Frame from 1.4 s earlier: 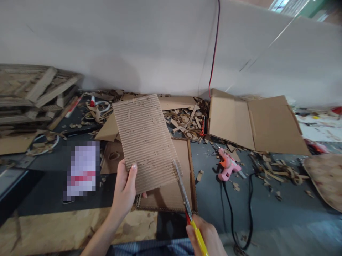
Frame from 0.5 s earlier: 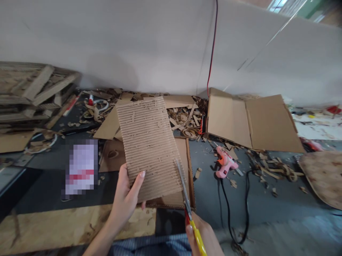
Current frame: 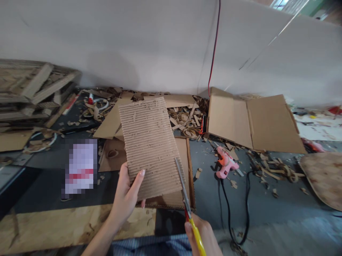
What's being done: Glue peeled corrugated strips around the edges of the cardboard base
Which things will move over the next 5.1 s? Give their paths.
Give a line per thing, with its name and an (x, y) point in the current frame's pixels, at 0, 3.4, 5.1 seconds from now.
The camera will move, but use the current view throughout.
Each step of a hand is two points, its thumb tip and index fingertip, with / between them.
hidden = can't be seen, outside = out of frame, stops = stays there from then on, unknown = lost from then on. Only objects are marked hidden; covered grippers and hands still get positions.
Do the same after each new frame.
peeled corrugated cardboard sheet: (151, 148) (156, 186) (159, 190)
left hand: (145, 171)/(140, 168) (146, 169)/(149, 167) (151, 176)/(154, 175)
right hand: (186, 221)/(177, 223) (186, 231)/(177, 224) (180, 220)/(177, 212)

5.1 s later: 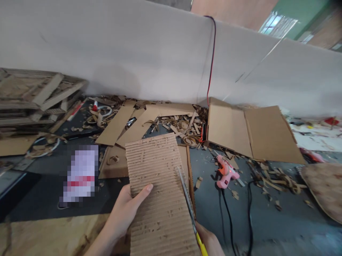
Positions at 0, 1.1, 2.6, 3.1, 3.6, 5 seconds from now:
peeled corrugated cardboard sheet: (160, 199) (162, 205) (164, 202) (165, 209) (168, 213) (136, 185)
scissors with red and yellow handles: (193, 220) (195, 223) hidden (194, 212) (198, 214) (207, 214)
left hand: (153, 184)/(155, 183) (153, 177)/(154, 176) (159, 182)/(159, 182) (161, 183)/(162, 181) (165, 188)/(166, 186) (137, 158)/(134, 159)

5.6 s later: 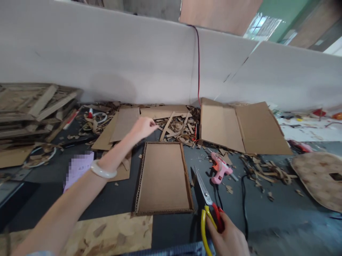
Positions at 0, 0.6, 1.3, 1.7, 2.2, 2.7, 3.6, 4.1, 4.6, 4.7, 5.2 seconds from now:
scissors with red and yellow handles: (208, 202) (217, 184) (207, 180) stops
thin corrugated cardboard strip: (167, 126) (162, 128) (124, 144) (126, 139) (133, 140) (134, 141) (133, 142) (136, 145) (150, 146) stops
left hand: (158, 123)/(154, 121) (164, 136)/(165, 136) (153, 160)/(154, 156) (153, 163)/(153, 157) (154, 163)/(154, 158) (155, 163)/(154, 158) (155, 164)/(154, 158) (155, 166)/(152, 169) (156, 172)/(158, 177) (156, 172)/(157, 177) (157, 172)/(155, 179)
right hand: (209, 213)/(211, 216) (216, 194)/(221, 196) (183, 176)/(180, 175) (155, 174)/(151, 173) (157, 174)/(152, 175) (156, 175)/(152, 175) (157, 174)/(153, 175) (160, 174)/(156, 176) stops

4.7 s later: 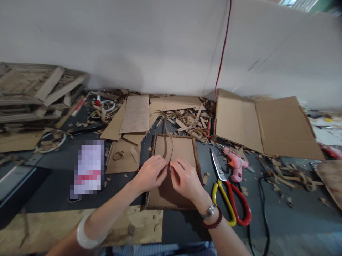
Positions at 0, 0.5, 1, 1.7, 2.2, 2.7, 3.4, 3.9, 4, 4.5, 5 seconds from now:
thin corrugated cardboard strip: (171, 141) (171, 141) (171, 141) (170, 140) (168, 143) (165, 147) (166, 149) (165, 147) (165, 147) (167, 149) (166, 150)
left hand: (168, 167)/(168, 172) (168, 166)/(166, 174) (168, 166)/(167, 173) (166, 165)/(164, 175) (167, 167)/(166, 177) (167, 168)/(166, 179) (171, 168)/(168, 176) (172, 169)/(170, 177) (172, 170)/(169, 178) (172, 169)/(171, 173) (171, 167)/(172, 171)
right hand: (173, 168)/(168, 170) (172, 169)/(168, 172) (171, 168)/(168, 172) (173, 166)/(169, 165) (176, 167)/(171, 168) (176, 166)/(173, 168) (175, 169)/(172, 169) (177, 167)/(174, 169) (177, 167)/(175, 168) (177, 166)/(175, 166) (178, 165)/(174, 164)

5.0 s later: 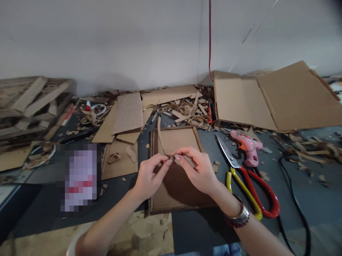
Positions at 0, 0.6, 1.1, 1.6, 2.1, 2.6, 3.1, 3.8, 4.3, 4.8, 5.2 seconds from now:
left hand: (170, 162)/(172, 166) (165, 161)/(168, 167) (165, 161)/(167, 169) (165, 160)/(167, 169) (167, 161)/(170, 168) (167, 160)/(167, 159) (169, 161)/(171, 157) stops
right hand: (177, 157)/(173, 156) (179, 163)/(171, 164) (175, 164)/(167, 163) (175, 165)/(168, 168) (180, 160)/(171, 162) (180, 157)/(172, 158) (176, 160)/(171, 157) (176, 162)/(171, 157) (177, 160)/(170, 159) stops

